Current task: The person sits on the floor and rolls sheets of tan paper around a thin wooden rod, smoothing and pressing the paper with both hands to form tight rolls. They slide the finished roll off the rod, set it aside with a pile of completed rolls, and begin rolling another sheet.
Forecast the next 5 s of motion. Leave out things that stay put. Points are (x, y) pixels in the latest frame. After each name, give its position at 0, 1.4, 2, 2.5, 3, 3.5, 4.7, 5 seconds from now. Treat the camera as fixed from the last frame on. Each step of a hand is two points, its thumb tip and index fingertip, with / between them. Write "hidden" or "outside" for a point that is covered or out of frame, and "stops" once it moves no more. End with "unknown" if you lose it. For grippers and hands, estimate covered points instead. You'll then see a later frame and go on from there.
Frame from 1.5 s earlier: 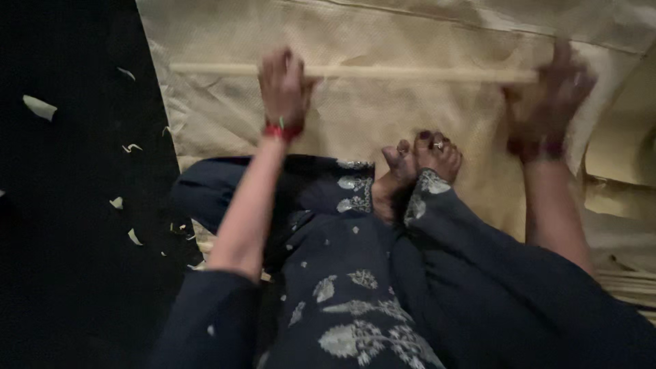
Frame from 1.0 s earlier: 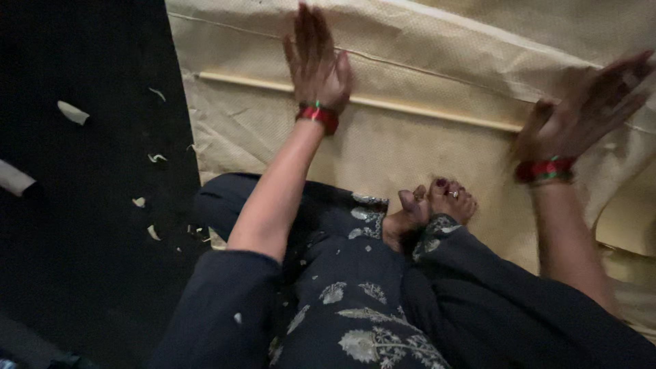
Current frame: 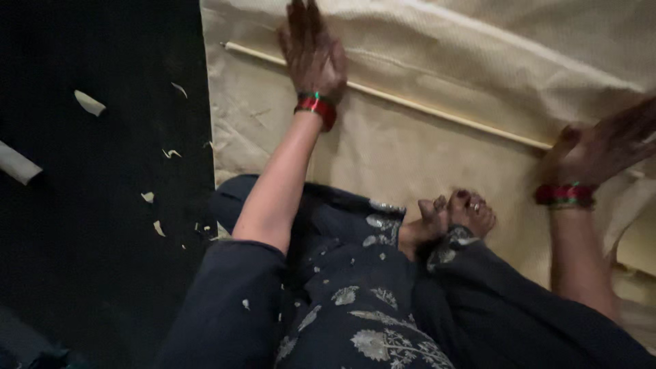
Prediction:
rolled tan paper tube: (410, 105) (446, 73) (399, 153) (421, 100) (411, 147) (440, 108) (440, 103) (430, 142)
left hand: (337, 42)/(309, 3) (444, 24)/outside (366, 133)/(339, 102) (382, 25)/outside (337, 115)/(320, 89) (349, 14)/outside (293, 28)/outside (307, 96)/(279, 68)
right hand: (569, 124)/(639, 97) (577, 78)/outside (516, 185)/(575, 166) (591, 93)/outside (537, 178)/(593, 158) (613, 81)/outside unknown

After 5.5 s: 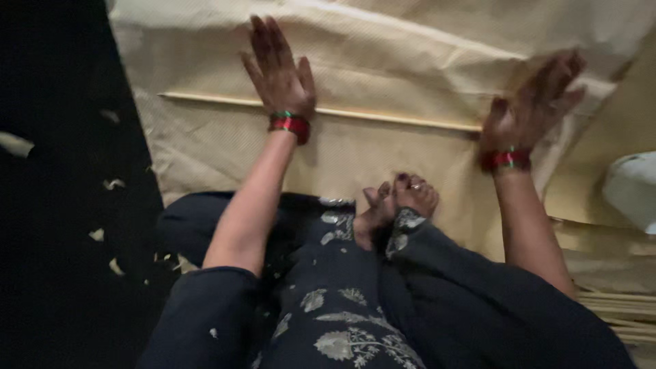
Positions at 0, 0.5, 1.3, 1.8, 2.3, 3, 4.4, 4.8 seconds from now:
rolled tan paper tube: (354, 114) (358, 137) (366, 98) (381, 130) (530, 179) outside (253, 83) hidden
left hand: (301, 58)/(268, 26) (313, 138)/(293, 122) (293, 67)/(259, 36) (382, 132)/(369, 128) (451, 121)/(454, 106) (245, 280)/(252, 272) (328, 86)/(323, 77) (262, 224)/(266, 211)
right hand: (503, 92)/(558, 54) (449, 157)/(488, 126) (397, 66)/(438, 18) (568, 120)/(538, 113) unknown

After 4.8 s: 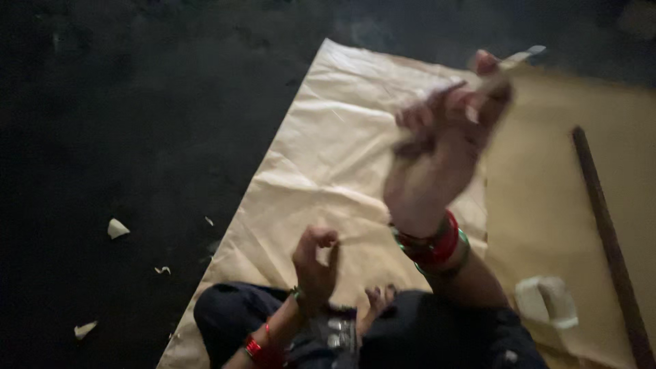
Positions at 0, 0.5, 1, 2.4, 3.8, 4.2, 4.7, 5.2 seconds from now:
rolled tan paper tube: (410, 149) (288, 213) (312, 229) (347, 190) (351, 251) (317, 277) (364, 312) (382, 358)
thin dark rod: hidden hidden hidden (421, 76) hidden (363, 199) hidden hidden
left hand: (336, 234)/(339, 230) (227, 212)/(245, 208) (258, 218)/(276, 215) (334, 245)/(332, 238) (312, 289)/(307, 304) (304, 291)/(309, 313) (336, 329)/(349, 345) (344, 353)/outside
right hand: (455, 102)/(461, 81) (451, 176)/(416, 161) (447, 229)/(414, 232) (380, 94)/(357, 108) (466, 150)/(448, 153) (379, 193)/(364, 180) (425, 253)/(411, 264) (438, 317)/(435, 355)

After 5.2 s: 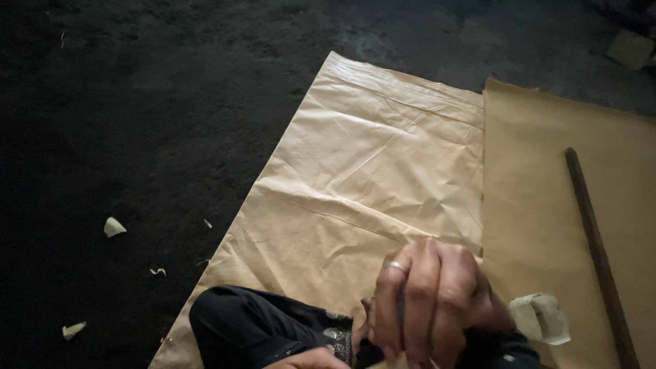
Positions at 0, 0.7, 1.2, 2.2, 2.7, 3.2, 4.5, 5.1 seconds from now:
rolled tan paper tube: (387, 364) (321, 253) (263, 209) (287, 240) (267, 216) hidden (140, 303) (352, 211)
thin dark rod: hidden hidden hidden (246, 132) hidden hidden (523, 141) (443, 201)
left hand: (346, 359)/outside (303, 275)/(298, 278) (312, 275)/(310, 272) (326, 312)/(327, 306) (277, 234)/(256, 216) (316, 353)/(321, 362) (126, 325)/(121, 329) (377, 252)/(376, 249)
right hand: (452, 320)/(446, 358) (394, 187)/(390, 194) (182, 147)/(181, 88) (245, 109)/(228, 132) (330, 171)/(304, 173) (419, 334)/(393, 348) (625, 198)/(649, 186) (391, 279)/(397, 264)

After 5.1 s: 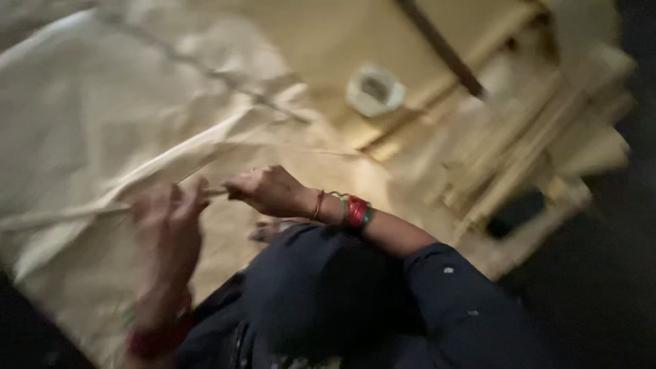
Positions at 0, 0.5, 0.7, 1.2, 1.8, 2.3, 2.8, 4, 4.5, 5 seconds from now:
rolled tan paper tube: (113, 209) (511, 177) (515, 170) hidden hidden hidden hidden hidden hidden hidden
white plastic cup: (374, 90) (374, 90) (374, 90) (372, 93) (375, 101) (374, 106) (375, 105) (470, 140) stops
thick brown wooden stick: (439, 43) (439, 43) (439, 43) (439, 43) (439, 43) (424, 32) (431, 45) outside outside (348, 73)
tan paper sheet: (379, 36) (379, 36) (379, 36) (379, 36) (379, 36) (357, 9) (349, 16) outside (167, 94) (131, 174)
left hand: (193, 206)/(189, 204) (288, 219)/(286, 211) (306, 216)/(305, 206) (256, 188)/(255, 175) (344, 151)/(331, 143) (336, 144)/(321, 137) (344, 150)/(344, 155) (281, 141)/(283, 128) (32, 319)/(47, 302) (169, 317)/(177, 317)
right hand: (237, 204)/(227, 186) (491, 175)/(499, 175) (494, 181)/(509, 184) (373, 124)/(379, 98) (375, 127)/(393, 99) (432, 75)/(450, 48) (366, 119)/(392, 76) (419, 50)/(433, 45) (391, 36)/(403, 10) (306, 131)/(303, 124)

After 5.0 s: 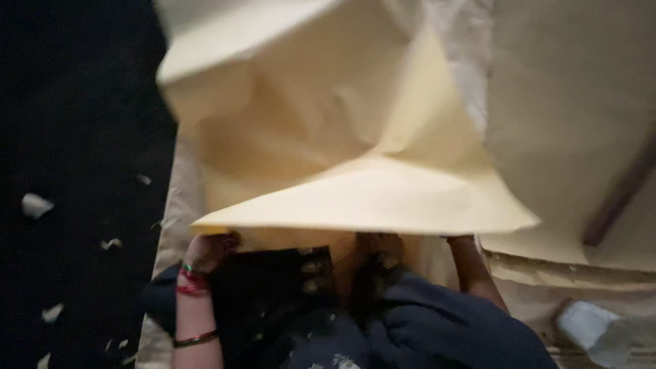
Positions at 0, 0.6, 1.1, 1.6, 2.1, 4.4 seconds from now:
thin dark rod: hidden hidden hidden (560, 179) (374, 111) hidden
tan paper sheet: (328, 123) (340, 119) (311, 125) (260, 83) (290, 118) hidden
left hand: (222, 229)/(225, 234) (209, 114)/(210, 121) (184, 91)/(180, 100) (346, 164)/(335, 163) (228, 215)/(225, 216) unknown
right hand: (442, 191)/(444, 184) (520, 236)/(513, 233) (544, 262)/(550, 264) (522, 255)/(533, 246) (435, 214)/(428, 214) (364, 204)/(374, 203)

